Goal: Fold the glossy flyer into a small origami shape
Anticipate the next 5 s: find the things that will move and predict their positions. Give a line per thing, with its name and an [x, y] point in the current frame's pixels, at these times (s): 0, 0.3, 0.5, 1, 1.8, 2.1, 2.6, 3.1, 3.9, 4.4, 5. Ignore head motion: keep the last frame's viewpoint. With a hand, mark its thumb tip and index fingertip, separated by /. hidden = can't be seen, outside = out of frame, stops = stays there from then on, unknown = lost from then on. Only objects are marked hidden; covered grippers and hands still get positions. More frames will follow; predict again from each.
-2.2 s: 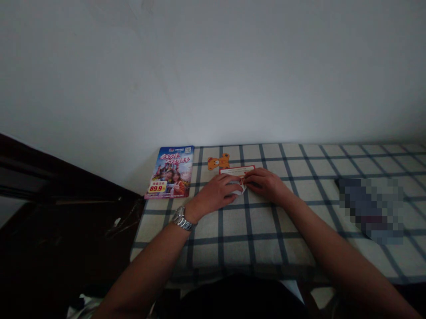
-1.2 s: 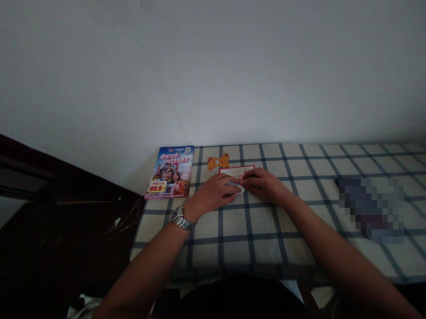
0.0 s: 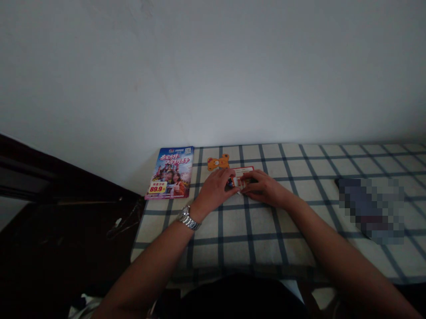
left hand: [238, 189]/[235, 176] [239, 189]/[237, 181] [239, 189]/[239, 184] [238, 197]/[243, 184] [239, 200]/[242, 184] stops
right hand: [247, 194]/[242, 194] [247, 194]/[241, 193] [247, 194]/[242, 193] [247, 187]/[240, 183] [247, 187]/[240, 183] [246, 186]/[240, 183] [247, 184]/[241, 181] [247, 185]/[242, 183] [247, 185]/[240, 182] [246, 185]/[236, 179] [246, 185]/[235, 180]

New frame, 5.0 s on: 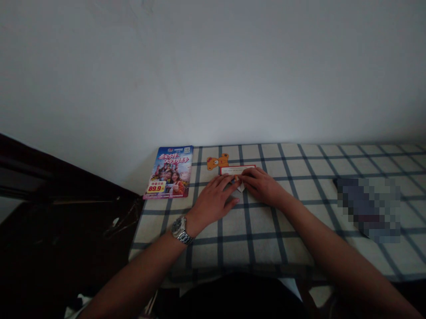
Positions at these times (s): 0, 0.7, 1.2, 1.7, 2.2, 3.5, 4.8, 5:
left hand: [238, 200]/[241, 183] [235, 203]/[238, 188] [235, 206]/[240, 189] [237, 204]/[241, 185] [239, 201]/[242, 183] [240, 203]/[242, 185] [237, 207]/[242, 191] [236, 208]/[242, 192]

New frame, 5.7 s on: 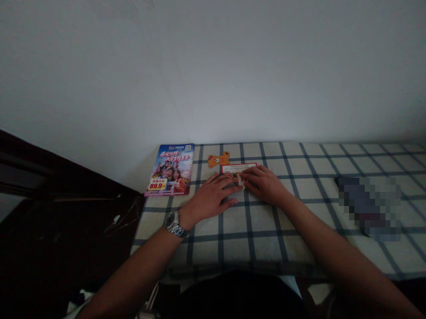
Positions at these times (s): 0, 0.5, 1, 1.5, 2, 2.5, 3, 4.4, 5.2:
left hand: [236, 202]/[243, 189] [235, 201]/[242, 189] [233, 197]/[242, 188] [230, 194]/[240, 188] [222, 185]/[230, 178] [218, 181]/[226, 174] [226, 186]/[230, 174] [238, 199]/[244, 187] [236, 195]/[237, 179]

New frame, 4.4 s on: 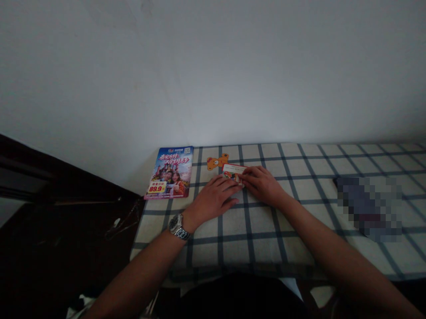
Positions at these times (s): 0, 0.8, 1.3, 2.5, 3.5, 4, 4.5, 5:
folded glossy flyer: [237, 175] [234, 183] [233, 183] [234, 184] [235, 185] [236, 184] [237, 185] [240, 184]
left hand: [238, 201]/[243, 189] [236, 197]/[236, 180] [236, 199]/[239, 182] [232, 191]/[236, 186] [233, 189]/[238, 184] [234, 193]/[240, 186] [236, 195]/[240, 184] [238, 196]/[241, 187]
right hand: [245, 183]/[238, 178] [243, 188]/[235, 184] [245, 188]/[239, 187] [244, 188]/[243, 189] [240, 183]/[239, 181] stops

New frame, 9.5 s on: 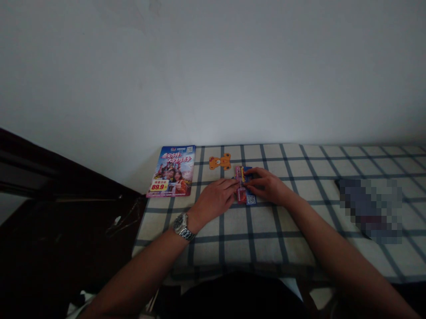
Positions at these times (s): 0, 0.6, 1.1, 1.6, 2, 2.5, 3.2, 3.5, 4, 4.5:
right hand: [249, 188]/[244, 187] [247, 181]/[245, 181] [245, 181]/[245, 182] [246, 185]/[245, 182] [246, 190]/[245, 182] [246, 199]/[244, 182] [247, 185]/[245, 183] [247, 184]/[247, 184] [247, 184]/[247, 184] [246, 178]/[246, 180]

